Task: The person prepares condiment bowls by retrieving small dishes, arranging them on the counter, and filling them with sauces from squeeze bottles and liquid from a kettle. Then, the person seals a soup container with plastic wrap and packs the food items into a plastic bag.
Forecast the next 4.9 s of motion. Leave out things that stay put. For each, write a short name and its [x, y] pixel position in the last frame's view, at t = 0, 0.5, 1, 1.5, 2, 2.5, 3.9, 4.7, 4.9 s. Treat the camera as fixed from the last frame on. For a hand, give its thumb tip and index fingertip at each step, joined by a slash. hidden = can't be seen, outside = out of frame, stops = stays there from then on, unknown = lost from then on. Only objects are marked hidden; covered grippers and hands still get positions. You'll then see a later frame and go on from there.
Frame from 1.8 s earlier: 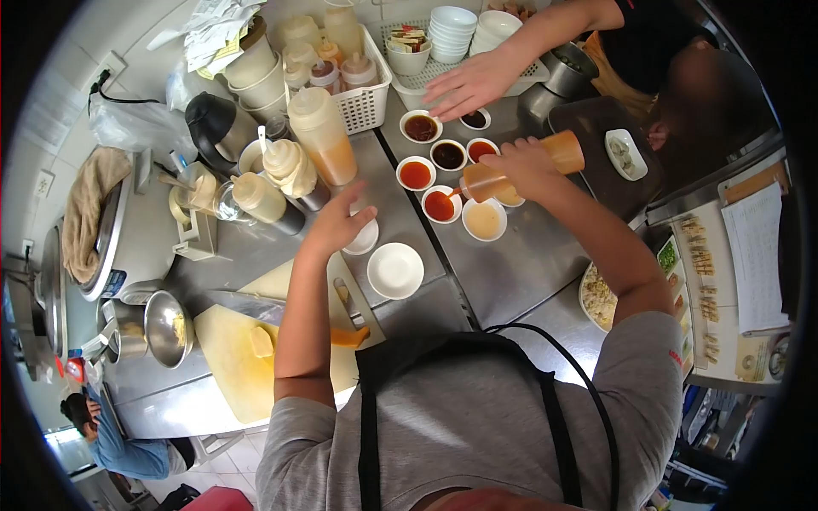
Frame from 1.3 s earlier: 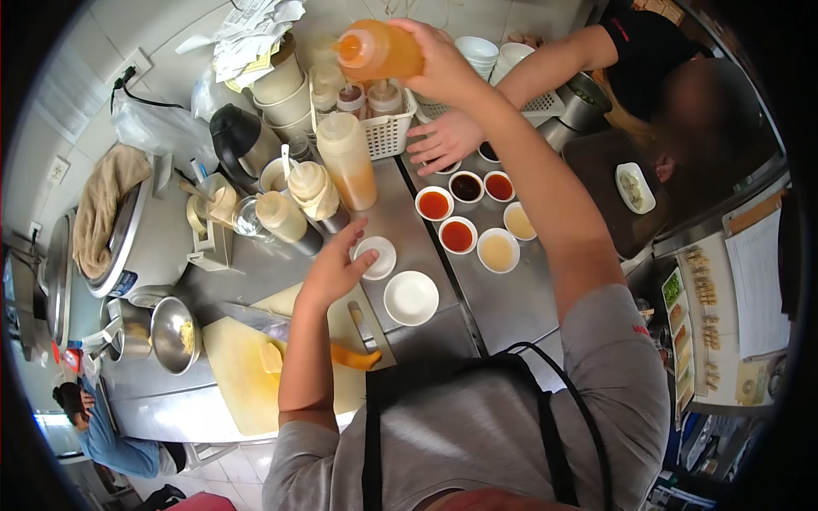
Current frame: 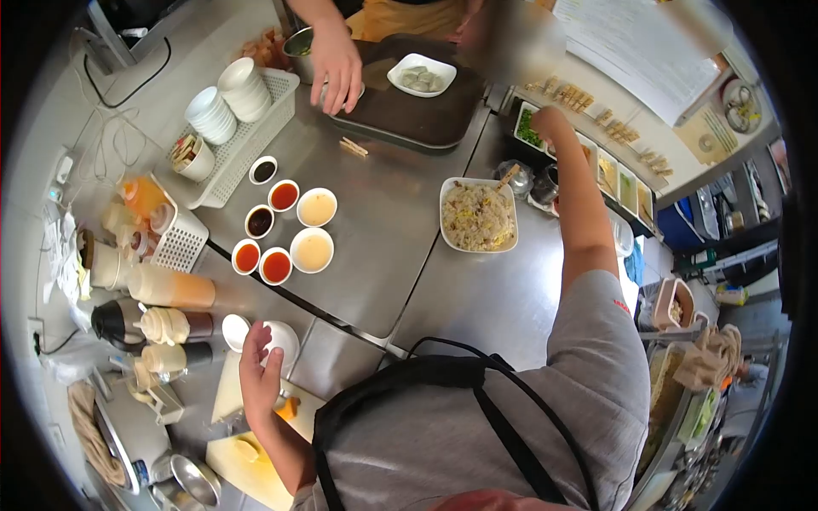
steel kettle with black top: [121, 323] [121, 323] [121, 323] [121, 323] [121, 323] [121, 323] [88, 341] [202, 422] [282, 431]
white sauce bowl: [281, 344] [281, 344] [281, 344] [281, 344] [281, 344] [281, 344] [275, 340] [272, 320] [325, 328]
left hand: [279, 350]/[260, 322] [298, 364]/[272, 334] [277, 392]/[250, 368] [268, 404]/[241, 389] [288, 363]/[285, 361] [186, 369]/[164, 385] [67, 352]/[55, 354] [147, 443]/[112, 409] [261, 440]/[255, 410]
right hand: [536, 133]/[543, 130] [533, 116]/[535, 117] [349, 147]/[348, 143] [302, 235]/[299, 234] [301, 259]/[299, 253] [273, 329]/[277, 309] [284, 366]/[249, 326] [305, 359]/[256, 303] [371, 359]/[312, 305]

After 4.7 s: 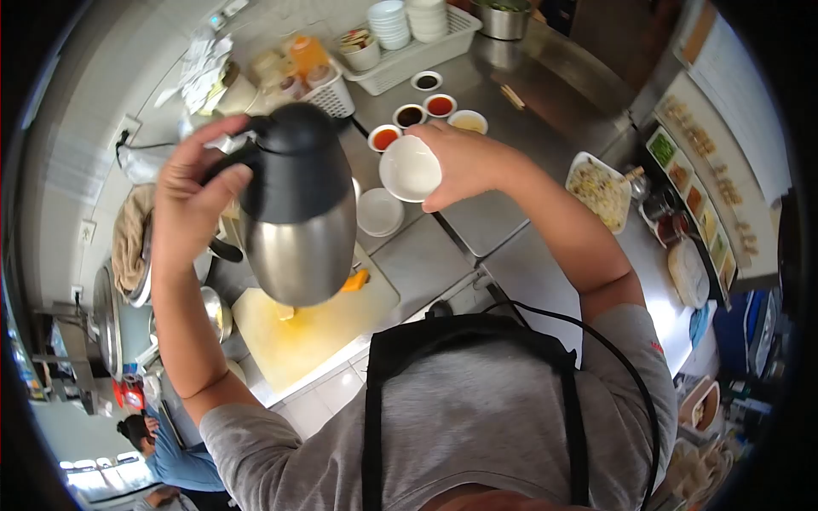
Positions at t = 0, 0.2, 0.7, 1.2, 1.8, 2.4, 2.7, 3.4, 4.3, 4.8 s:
steel kettle with black top: [298, 208] [373, 249] [418, 283] [423, 293] [381, 284] [310, 262] [272, 241] [190, 126] [207, 135] [221, 148]
white sauce bowl: [410, 169] [457, 194] [503, 247] [505, 252] [477, 247] [411, 220] [362, 193] [313, 67] [376, 113] [374, 112]
left hand: [244, 172]/[241, 118] [385, 206]/[402, 174] [516, 250]/[526, 230] [535, 261]/[542, 237] [485, 251]/[494, 224] [364, 211]/[376, 190] [275, 187]/[292, 163] [126, 107]/[109, 93] [176, 129]/[158, 138] [195, 136]/[178, 146]
right hand: [433, 202]/[413, 139] [492, 226]/[465, 158] [542, 275]/[516, 210] [541, 280]/[515, 219] [512, 273]/[481, 214] [438, 240]/[404, 189] [382, 211]/[343, 160] [321, 79]/[297, 47] [375, 124]/[375, 91] [338, 125]/[344, 108]

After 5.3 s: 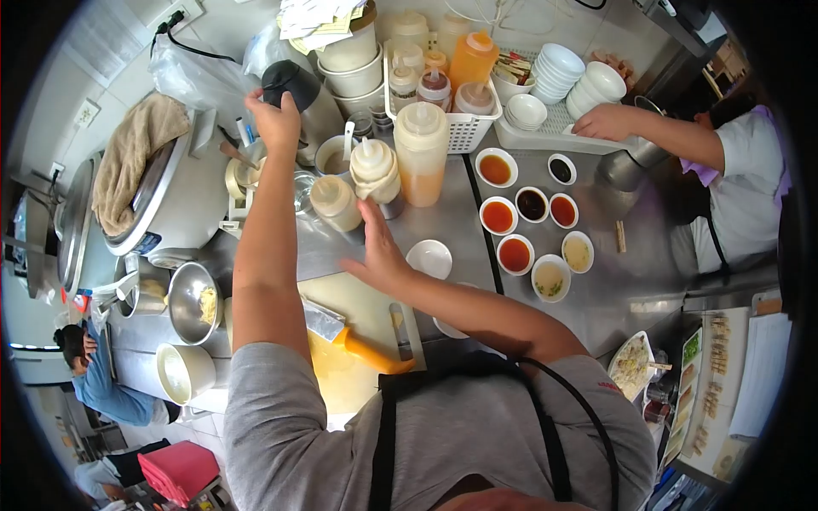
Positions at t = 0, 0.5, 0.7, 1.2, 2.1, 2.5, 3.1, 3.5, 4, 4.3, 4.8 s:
dark sauce squeeze bottle: [336, 206] [401, 186] [517, 178] [568, 183] [557, 175] [566, 183] [570, 190] [573, 194] [565, 189] [543, 161] [421, 168]
slim clear squeeze bottle: [405, 66] [405, 66] [405, 66] [402, 66] [497, 179] [464, 152] [463, 147] [496, 161] [436, 123] [314, 90] [316, 213]
left hand: [290, 93]/[262, 91] [354, 70]/[331, 55] [396, 95]/[374, 72] [413, 83]/[401, 67] [503, 198]/[481, 175] [495, 163]/[490, 158] [489, 165]/[484, 158] [503, 180]/[488, 160] [452, 75]/[429, 60] [289, 62]/[265, 50] [322, 206]/[286, 178]
right hand: [343, 258]/[365, 202] [392, 244]/[414, 158] [530, 213]/[536, 154] [564, 180]/[554, 163] [568, 201]/[576, 161] [577, 205]/[584, 165] unknown

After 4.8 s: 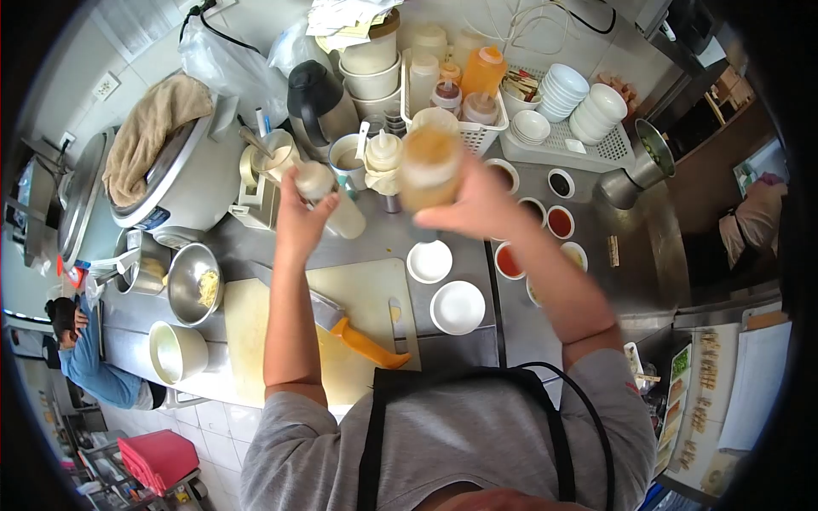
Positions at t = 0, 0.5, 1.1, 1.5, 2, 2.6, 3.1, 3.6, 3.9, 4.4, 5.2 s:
dark sauce squeeze bottle: [432, 166] [356, 211] stops
slim clear squeeze bottle: [330, 201] [319, 212] [325, 223] stops
left hand: [336, 194]/[304, 166] [330, 211]/[293, 188] [323, 230]/[272, 215] [283, 221]/[241, 216] [355, 307]/[268, 279] [505, 430]/[482, 438] [487, 435]/[477, 436] [476, 422]/[470, 416] [464, 420]/[445, 409] [329, 357]/[292, 336] [286, 318]/[271, 293]
right hand: [421, 213]/[423, 142] [449, 184]/[446, 174] [513, 164]/[512, 165] [646, 244]/[645, 245] [644, 508]/[649, 510] [664, 465]/[665, 463] [663, 463]/[664, 461] [672, 472]/[672, 471] [651, 482]/[651, 487] [745, 366]/[743, 361] [509, 170]/[511, 168]

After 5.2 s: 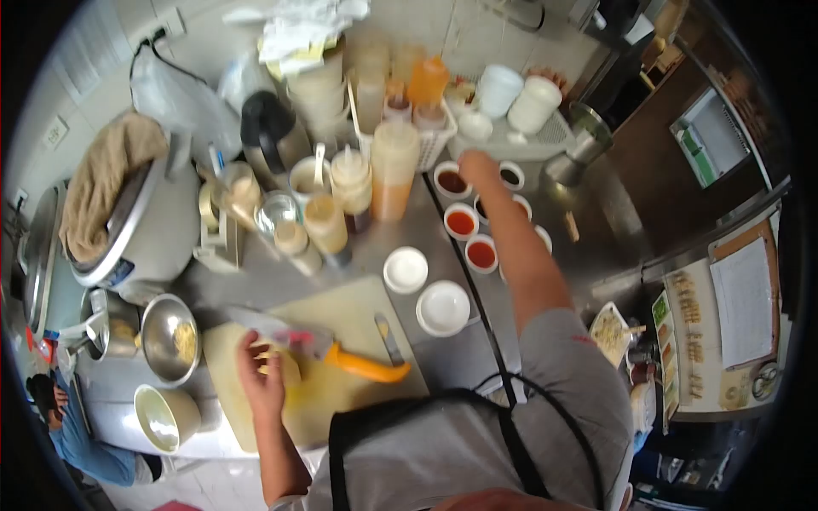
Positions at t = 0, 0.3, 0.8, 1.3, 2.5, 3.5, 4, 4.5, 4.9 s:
small white sauce dish: [405, 270] [405, 270] [404, 262] [441, 301] [468, 271] [499, 135] hidden hidden hidden
stack of white bowls: [444, 308] [444, 308] [442, 309] [440, 310] [469, 266] [495, 140] hidden hidden hidden
left hand: [278, 353]/[258, 331] [387, 276]/[376, 255] [392, 257]/[382, 258] [432, 303]/[420, 286] [460, 265]/[477, 260] [498, 131]/[491, 124] unknown
right hand: [461, 171]/[463, 169] [454, 198]/[460, 177] [461, 311]/[461, 297] [455, 296]/[451, 287] [477, 344]/[472, 340] [687, 437]/[684, 444] unknown

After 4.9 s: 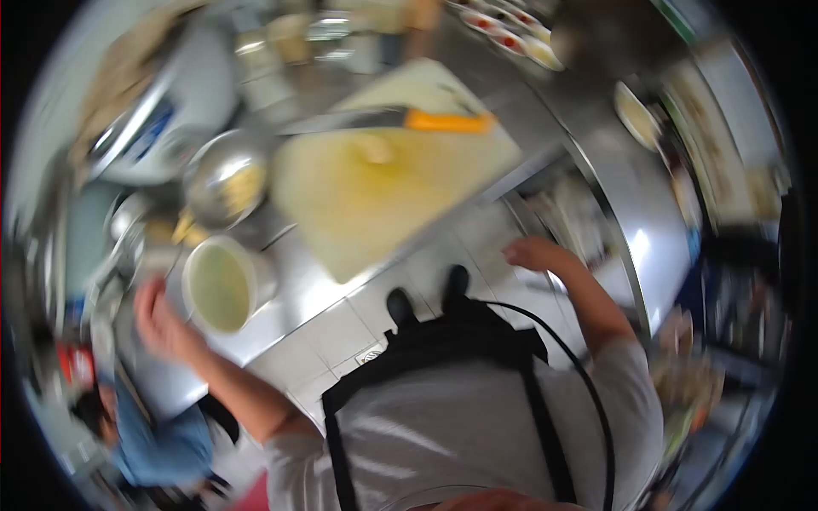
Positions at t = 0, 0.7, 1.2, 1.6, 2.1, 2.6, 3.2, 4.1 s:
clear round plastic lid: hidden hidden [591, 261] [386, 308] [190, 360] [169, 332] [195, 356] [248, 262]
left hand: [160, 294]/[158, 280] [485, 282]/[487, 270] [528, 279]/[526, 266] [345, 371]/[341, 347] [182, 383]/[182, 369] [199, 361]/[197, 331] [211, 366]/[220, 353] [266, 354]/[264, 360]
right hand: [511, 263]/[507, 252] [605, 243]/[608, 242] [608, 246]/[602, 247] [412, 242]/[409, 235] [235, 350]/[226, 339] [239, 381]/[226, 369] [244, 395]/[233, 388] [286, 360]/[291, 353]

